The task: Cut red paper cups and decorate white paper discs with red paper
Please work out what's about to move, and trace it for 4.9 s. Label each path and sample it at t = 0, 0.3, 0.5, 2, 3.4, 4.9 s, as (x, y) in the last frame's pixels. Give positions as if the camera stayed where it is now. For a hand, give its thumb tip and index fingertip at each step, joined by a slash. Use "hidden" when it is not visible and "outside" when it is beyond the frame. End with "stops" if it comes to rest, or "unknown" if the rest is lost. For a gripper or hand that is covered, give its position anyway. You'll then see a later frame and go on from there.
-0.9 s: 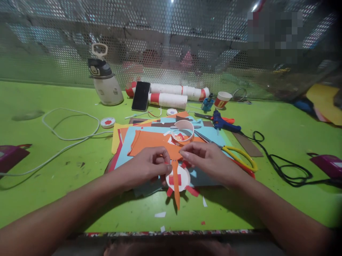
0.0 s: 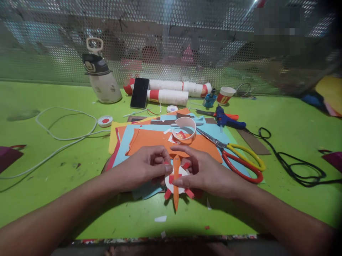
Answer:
white paper disc with red legs and orange strip: (177, 180) (178, 181) (178, 180) (177, 169) (177, 173) (178, 184)
patterned paper cup bottom with red hexagon: (105, 121) (105, 121) (105, 121) (105, 121) (105, 121) (124, 109)
left hand: (174, 169)/(168, 169) (175, 172)/(170, 170) (177, 178)/(171, 169) (175, 184)/(176, 152) (160, 177)/(178, 153) (131, 114)/(120, 84)
right hand: (173, 183)/(170, 149) (175, 183)/(171, 151) (175, 183)/(171, 151) (182, 157)/(184, 157) (182, 160)/(184, 164) (195, 148)/(196, 155)

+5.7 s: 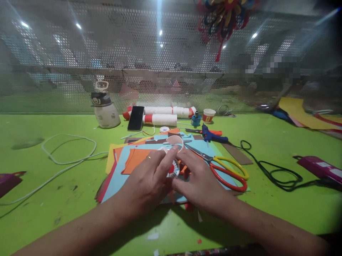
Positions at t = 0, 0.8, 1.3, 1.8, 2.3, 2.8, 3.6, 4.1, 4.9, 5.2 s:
white paper disc with red legs and orange strip: (182, 173) (182, 173) (182, 173) (182, 173) (182, 173) (167, 180) (162, 169) (161, 162) (153, 163) (153, 165)
patterned paper cup bottom with red hexagon: (172, 169) (166, 170) (169, 167) (179, 161) (173, 181) (175, 180) (171, 157) (162, 149) (152, 156) (150, 157)
left hand: (169, 173)/(178, 147) (168, 168)/(177, 156) (171, 171)/(173, 154) (151, 167)/(148, 162) (161, 183)/(156, 174) (162, 175)/(162, 170) (157, 169)/(170, 160) (161, 163)/(171, 157) (158, 168)/(165, 155) (159, 167)/(165, 155)
right hand: (175, 178)/(167, 164) (180, 176)/(166, 157) (172, 180)/(171, 153) (179, 160)/(178, 155) (174, 185)/(172, 181) (179, 187)/(176, 183) (189, 174)/(170, 145) (169, 162)/(172, 154) (158, 167)/(161, 151) (157, 173)/(161, 150)

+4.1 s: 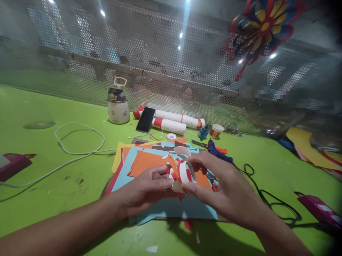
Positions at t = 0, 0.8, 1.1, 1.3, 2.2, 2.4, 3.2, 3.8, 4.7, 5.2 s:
white paper disc with red legs and orange strip: (175, 178) (161, 174) (160, 175) (161, 176) (162, 179) (161, 180) (161, 183) (160, 182) (158, 178) (159, 178)
patterned paper cup bottom with red hexagon: (186, 174) (176, 177) (175, 178) (174, 180) (175, 182) (175, 183) (173, 182) (173, 178) (173, 183) (174, 183)
left hand: (176, 181)/(185, 176) (173, 185)/(179, 171) (172, 183)/(178, 171) (170, 184)/(181, 171) (169, 187)/(179, 177) (168, 187)/(178, 177) (168, 187)/(179, 183) (167, 182)/(175, 182) (169, 188)/(178, 170) (168, 188)/(180, 170)
right hand: (186, 183)/(188, 174) (171, 183)/(174, 166) (170, 190)/(174, 165) (175, 187)/(173, 165) (180, 190)/(171, 170) (180, 191)/(171, 172) (176, 189)/(169, 172) (176, 186)/(171, 174) (183, 191)/(175, 170) (182, 191)/(175, 171)

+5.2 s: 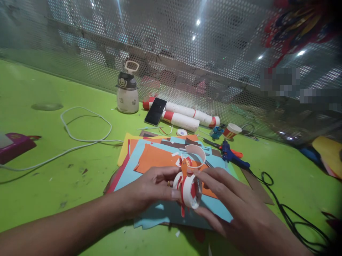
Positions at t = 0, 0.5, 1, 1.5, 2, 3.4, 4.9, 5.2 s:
white paper disc with red legs and orange strip: (179, 187) (179, 191) (179, 193) (180, 191) (181, 194) (178, 179) (176, 185) (178, 184)
patterned paper cup bottom with red hexagon: (192, 192) (191, 197) (190, 198) (191, 196) (193, 200) (189, 181) (184, 177) (181, 174)
left hand: (186, 198)/(199, 176) (186, 202)/(201, 180) (184, 203)/(195, 182) (189, 203)/(199, 181) (191, 208)/(202, 184) (190, 187)/(198, 178) (180, 176)/(180, 181) (174, 169)/(182, 175)
right hand: (200, 202)/(193, 176) (201, 207)/(194, 181) (200, 208)/(191, 185) (195, 216)/(189, 182) (195, 209)/(185, 187) (193, 210)/(186, 208) (187, 207)/(181, 202) (211, 172)/(206, 174)

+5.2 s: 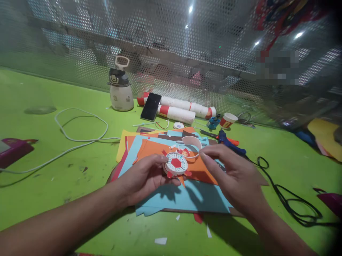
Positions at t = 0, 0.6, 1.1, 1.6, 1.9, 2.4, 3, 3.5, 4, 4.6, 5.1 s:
white paper disc with red legs and orange strip: (174, 172) (177, 177) (177, 175) (178, 174) (178, 176) (179, 175) (181, 159) (183, 164) (184, 170) (183, 168) (186, 169)
patterned paper cup bottom with red hexagon: (176, 163) (177, 167) (177, 167) (178, 166) (178, 167) (179, 167) (182, 170) (184, 172) (187, 177) (186, 179) (190, 180)
left hand: (170, 158)/(177, 164) (175, 162)/(184, 175) (176, 160)/(179, 179) (177, 168)/(180, 176) (176, 170)/(179, 176) (180, 171)/(182, 172) (182, 177)/(184, 170) (181, 181)/(182, 178) (182, 183)/(178, 189) (182, 180)/(177, 190) (189, 193)/(197, 170)
right hand: (204, 158)/(200, 160) (184, 164)/(192, 180) (184, 165)/(188, 177) (185, 163)/(187, 175) (184, 163)/(186, 175) (185, 163)/(186, 173) (191, 172)/(187, 167) (194, 174)/(187, 163) (195, 179)/(191, 174) (193, 178)/(186, 171) (197, 179)/(189, 172)

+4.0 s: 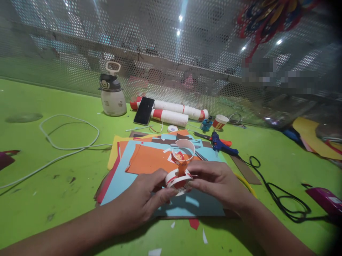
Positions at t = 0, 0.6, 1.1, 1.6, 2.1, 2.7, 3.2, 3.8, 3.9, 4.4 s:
white paper disc with red legs and orange strip: (176, 175) (176, 173) (179, 174) (174, 185) (173, 188) (174, 188) (170, 199) (171, 195) (171, 189) (162, 168)
patterned paper cup bottom with red hexagon: (180, 183) (179, 184) (182, 186) (178, 197) (176, 197) (175, 198) (175, 207) (179, 199) (179, 192) (171, 163)
left hand: (175, 189)/(171, 196) (175, 186)/(171, 197) (180, 199)/(189, 175) (178, 218)/(188, 169) (175, 186)/(172, 192) (171, 183)/(168, 192) (173, 177)/(182, 182) (176, 185)/(186, 182) (174, 179)/(184, 178) (159, 160)/(166, 153)
right hand: (188, 184)/(184, 179) (186, 183)/(179, 176) (189, 184)/(181, 177) (188, 198)/(177, 189) (183, 198)/(173, 190) (183, 197)/(175, 190) (184, 202)/(168, 193) (188, 189)/(180, 178) (193, 179)/(189, 176) (197, 175)/(198, 183)

